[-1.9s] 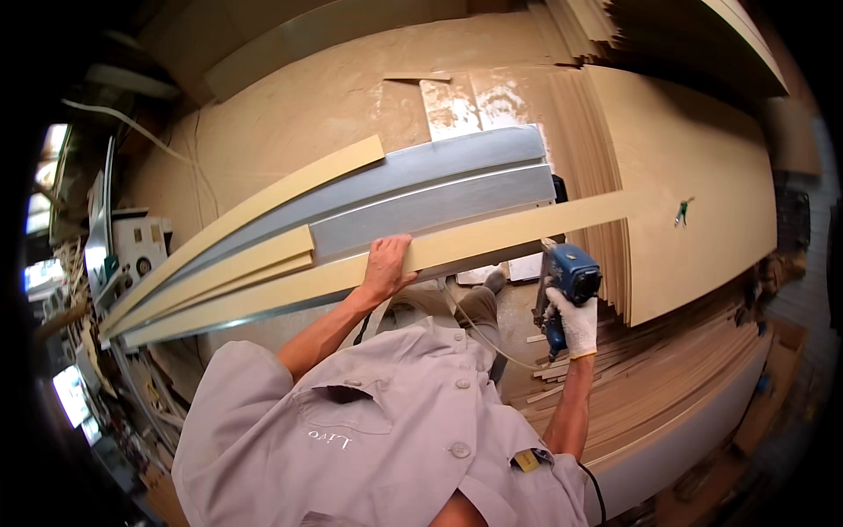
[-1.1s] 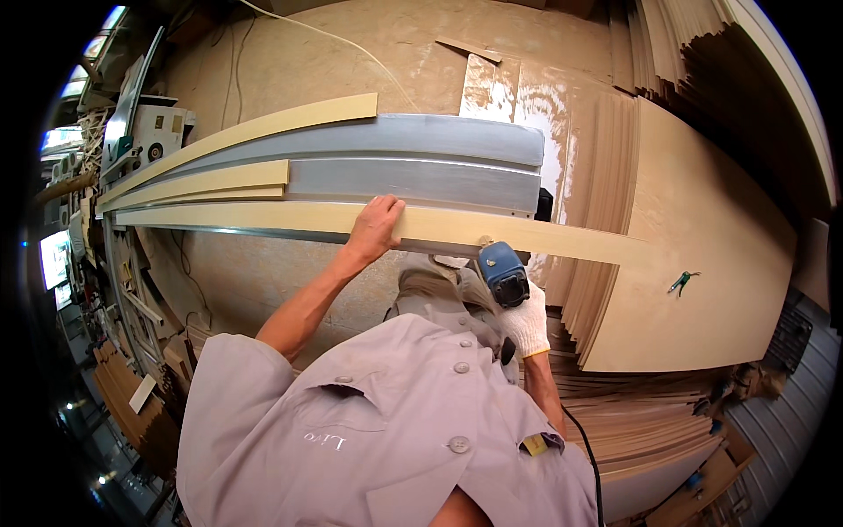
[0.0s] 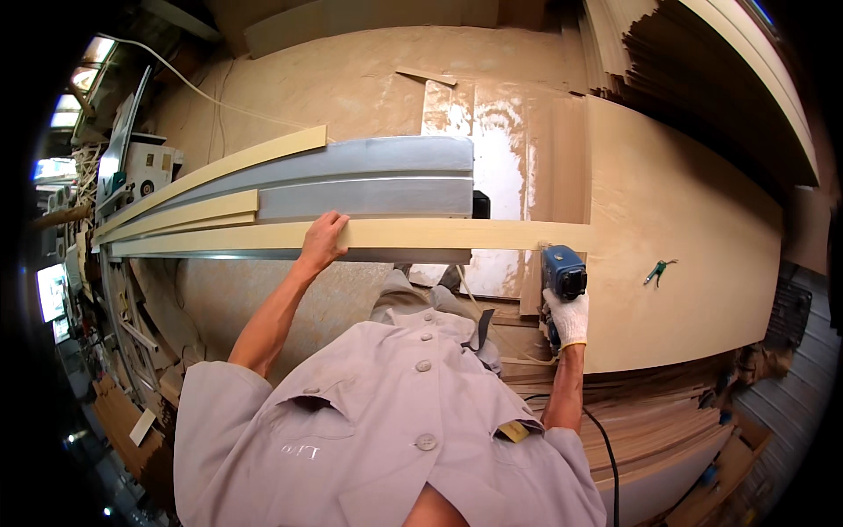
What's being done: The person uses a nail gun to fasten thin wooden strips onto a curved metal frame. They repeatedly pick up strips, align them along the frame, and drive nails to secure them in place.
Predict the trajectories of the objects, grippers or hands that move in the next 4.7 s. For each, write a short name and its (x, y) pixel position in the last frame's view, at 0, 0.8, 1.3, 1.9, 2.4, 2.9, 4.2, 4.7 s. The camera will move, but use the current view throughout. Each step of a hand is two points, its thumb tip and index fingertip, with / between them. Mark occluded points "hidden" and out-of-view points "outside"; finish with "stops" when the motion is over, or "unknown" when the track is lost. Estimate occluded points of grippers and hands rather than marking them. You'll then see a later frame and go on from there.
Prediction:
blue pneumatic nail gun: (562, 277) (568, 278) (577, 279) (597, 256) (563, 258) (472, 274) (557, 299) (436, 261)
left hand: (342, 247)/(346, 220) (338, 248)/(342, 219) (335, 247)/(339, 219) (340, 247)/(343, 219) (340, 247)/(344, 219) (319, 233)/(324, 209) (344, 245)/(345, 223) (305, 248)/(305, 217)
right hand: (544, 289)/(548, 292) (549, 290)/(555, 291) (560, 291)/(566, 289) (583, 261)/(586, 263) (545, 268)/(546, 271) (467, 296)/(477, 281) (536, 303)/(541, 294) (420, 279)/(426, 272)

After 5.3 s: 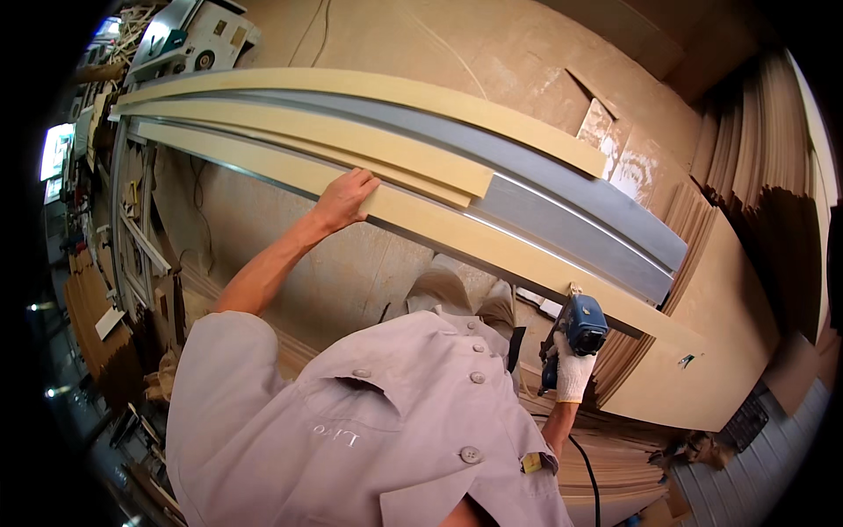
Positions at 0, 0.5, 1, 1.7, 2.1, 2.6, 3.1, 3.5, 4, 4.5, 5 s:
blue pneumatic nail gun: (581, 327) (536, 310) (522, 301) (532, 290) (562, 301) (600, 314) (624, 329) (642, 340) (588, 329) (514, 285) (547, 302)
right hand: (558, 337)/(565, 330) (506, 325)/(523, 318) (497, 315)/(512, 310) (510, 302)/(517, 302) (541, 310)/(548, 304) (582, 323)/(581, 326) (605, 334)/(606, 332) (627, 344)/(627, 343) (567, 336)/(570, 335) (497, 302)/(500, 300) (527, 314)/(531, 311)

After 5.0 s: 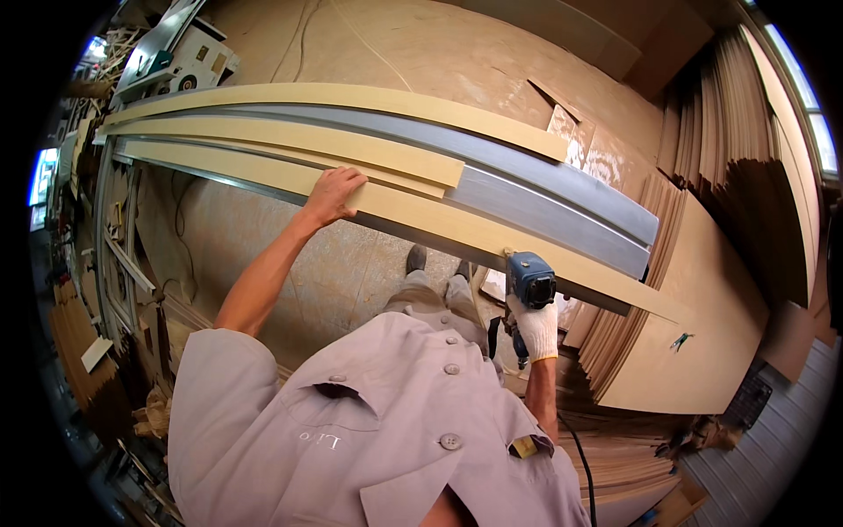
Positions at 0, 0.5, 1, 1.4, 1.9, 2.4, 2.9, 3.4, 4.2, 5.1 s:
blue pneumatic nail gun: (529, 282) (562, 300) (592, 314) (617, 322) (478, 268) (366, 238) (354, 227) (375, 230) (442, 248) (382, 241)
left hand: (351, 210)/(364, 180) (344, 210)/(357, 180) (341, 207)/(354, 179) (342, 208)/(355, 179) (333, 208)/(348, 175) (275, 196)/(284, 166) stops
right hand: (512, 295)/(515, 293) (543, 312)/(547, 313) (574, 320)/(576, 323) (599, 325)/(599, 325) (451, 276)/(454, 279) (343, 251)/(352, 251) (331, 241)/(339, 242) (354, 241)/(361, 242) (418, 257)/(424, 260) (361, 256)/(368, 257)

